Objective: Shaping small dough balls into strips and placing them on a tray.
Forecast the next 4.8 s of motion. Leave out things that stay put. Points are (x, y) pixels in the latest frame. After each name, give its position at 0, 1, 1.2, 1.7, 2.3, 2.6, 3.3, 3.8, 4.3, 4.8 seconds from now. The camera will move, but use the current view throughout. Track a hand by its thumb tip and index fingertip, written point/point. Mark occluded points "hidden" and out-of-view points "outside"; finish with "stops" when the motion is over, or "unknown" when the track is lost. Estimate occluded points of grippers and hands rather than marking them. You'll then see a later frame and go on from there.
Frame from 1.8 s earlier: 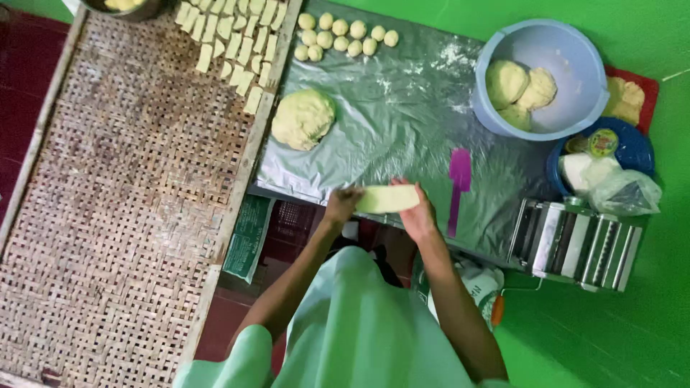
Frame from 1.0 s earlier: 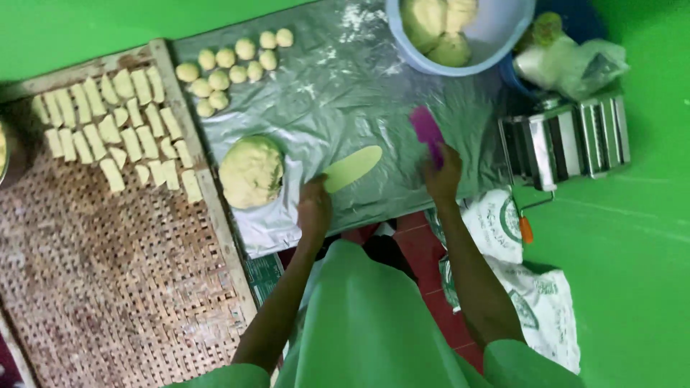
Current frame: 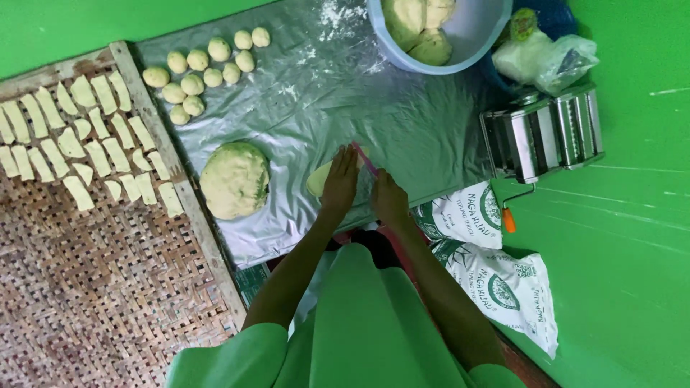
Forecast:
purple plastic spatula: (367, 162) (362, 154) (363, 159) (376, 169) (361, 163) (358, 158) (354, 157) (375, 187) (351, 168) (348, 165)
left hand: (358, 168)/(355, 151) (345, 165)/(349, 148) (347, 169)/(348, 154) (352, 163)/(348, 147) (355, 167)/(348, 151) (356, 167)/(347, 152) (333, 166)/(335, 152) (340, 170)/(334, 154) (344, 171)/(337, 154) (347, 170)/(338, 154)
right hand: (378, 184)/(379, 174) (375, 176)/(378, 167) (377, 184)/(380, 173) (384, 190)/(388, 186) (372, 181)/(377, 178) (370, 174)/(373, 171) (365, 176)/(370, 171) (390, 210)/(392, 198) (362, 187)/(368, 181) (361, 183)/(364, 178)

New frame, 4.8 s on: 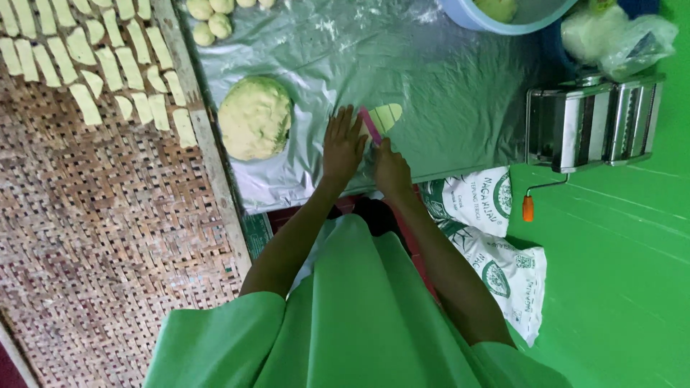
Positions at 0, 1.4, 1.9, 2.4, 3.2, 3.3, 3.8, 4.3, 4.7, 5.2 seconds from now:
purple plastic spatula: (372, 128) (399, 152) (384, 132) (380, 133) (380, 128) (380, 120) (389, 152) (374, 140) (368, 135) (362, 120)
left hand: (367, 133)/(361, 115) (355, 167)/(350, 143) (377, 156)/(376, 132) (384, 153)/(379, 128) (361, 156)/(361, 137) (365, 156)/(364, 137) (366, 160)/(362, 141) (361, 163)/(356, 140) (362, 164)/(362, 138) (365, 163)/(365, 140)
right hand: (380, 150)/(384, 146) (412, 182)/(411, 180) (395, 169)/(396, 156) (393, 165)/(393, 154) (391, 165)/(392, 154) (389, 154)/(389, 145) (402, 187)/(402, 178) (386, 175)/(385, 167) (379, 168)/(379, 156) (372, 155)/(373, 143)

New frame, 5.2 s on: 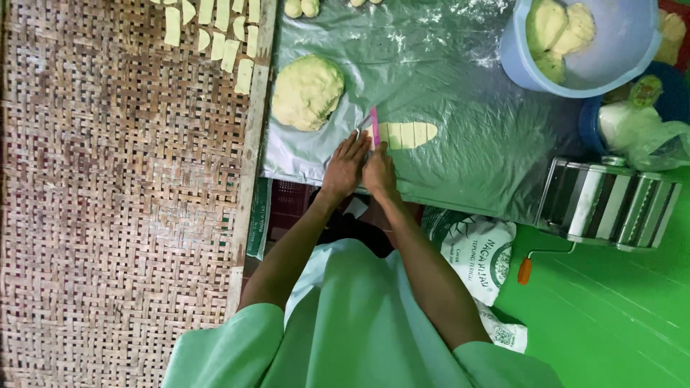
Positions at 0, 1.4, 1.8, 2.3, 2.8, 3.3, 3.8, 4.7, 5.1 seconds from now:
purple plastic spatula: (375, 129) (456, 167) (456, 163) (454, 156) (430, 160) stops
rounded dough end piece: hidden hidden hidden hidden (313, 146) (192, 93) outside outside outside
left hand: (364, 160)/(372, 139) (363, 150)/(358, 134) (362, 140)/(359, 137) (361, 140)/(359, 138) (316, 150)/(311, 141) (197, 96)/(190, 90) (84, 6)/(74, 3) outside (134, 42)/(129, 34)
right hand: (373, 160)/(378, 150) (444, 185)/(451, 178) (446, 185)/(463, 171) (442, 172)/(463, 159) (313, 139)/(313, 132) (188, 88)/(183, 82) outside outside outside

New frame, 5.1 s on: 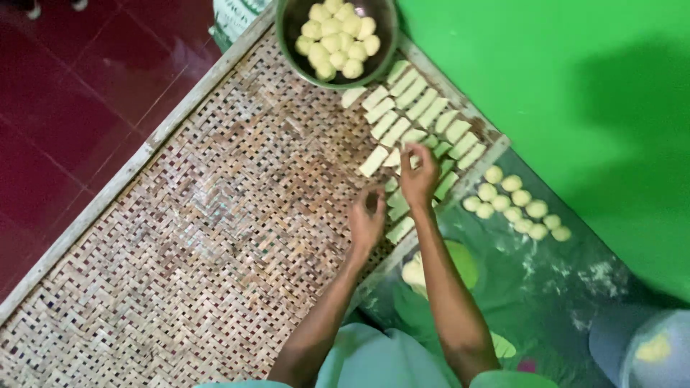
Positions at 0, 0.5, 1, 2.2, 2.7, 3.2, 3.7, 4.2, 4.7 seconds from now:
cut dough strip: hidden hidden hidden hidden (440, 309) (440, 313) (458, 347) (387, 273) (318, 112)
left hand: (383, 199)/(383, 190) (438, 309)/(443, 300) (465, 330)/(473, 319) (472, 331)/(470, 326) (452, 321)/(445, 309) (457, 314)/(454, 311) (493, 376)/(488, 363) (384, 282)/(376, 275) (300, 122)/(296, 122)
right hand: (403, 153)/(406, 145) (478, 304)/(479, 299) (484, 364)/(485, 359) (474, 375)/(477, 370) (454, 365)/(469, 348) (462, 358)/(467, 342) (473, 354)/(464, 343) (402, 291)/(401, 283) (323, 102)/(323, 93)

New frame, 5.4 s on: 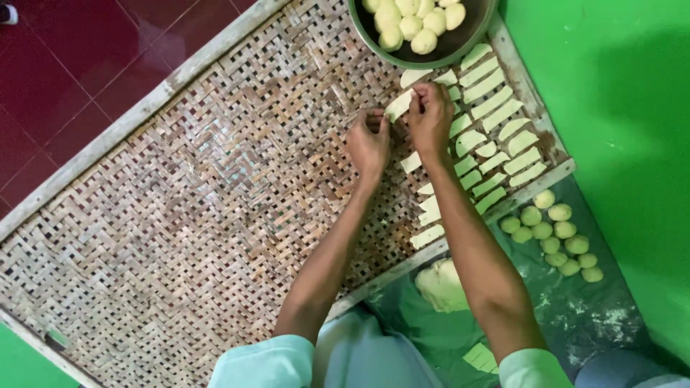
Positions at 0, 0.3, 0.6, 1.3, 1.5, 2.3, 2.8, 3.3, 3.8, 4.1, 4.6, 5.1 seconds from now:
cut dough strip: hidden hidden hidden (483, 350) (483, 350) (482, 358) (493, 383) (480, 377) (432, 253) (425, 173) (421, 138) (419, 138)
left hand: (387, 120)/(382, 116) (385, 125)/(383, 123) (411, 175)/(409, 173) (480, 376)/(485, 377) (497, 387)/(503, 382) (495, 374)/(501, 370) outside outside (426, 276)/(420, 263) (411, 185)/(405, 180) (413, 154)/(410, 152) (405, 161)/(400, 156)
right hand: (414, 94)/(416, 88) (422, 97)/(420, 92) (477, 152)/(477, 148) (484, 377)/(488, 372) outside outside outside outside (450, 270)/(447, 266) (446, 181)/(446, 175) (437, 134)/(438, 130) (439, 132)/(441, 132)

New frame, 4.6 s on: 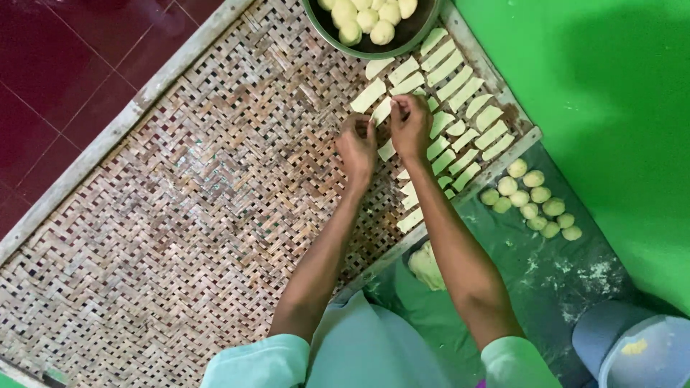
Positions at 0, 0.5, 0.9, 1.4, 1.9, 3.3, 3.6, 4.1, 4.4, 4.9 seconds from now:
cut dough strip: (382, 111) (379, 111) (386, 126) stops
cut dough strip: (480, 330) (480, 330) (480, 330) (480, 330) (480, 330) hidden (496, 370) (466, 348) (429, 308) (393, 197)
left hand: (375, 123)/(372, 122) (368, 129)/(363, 126) (403, 196)/(403, 190) (452, 312)/(456, 306) (450, 348)/(454, 340) (454, 363)/(457, 356) (466, 358)/(470, 345) (461, 366)/(456, 355) (422, 319)/(417, 310) (377, 212)/(380, 208)
right hand: (393, 102)/(393, 98) (394, 101)/(396, 100) (437, 177)/(438, 173) (464, 310)/(470, 304) (468, 356)/(472, 351) (486, 348)/(488, 350) (508, 383)/(512, 383) (490, 368)/(490, 361) (449, 332)/(452, 322) (414, 202)/(416, 192)

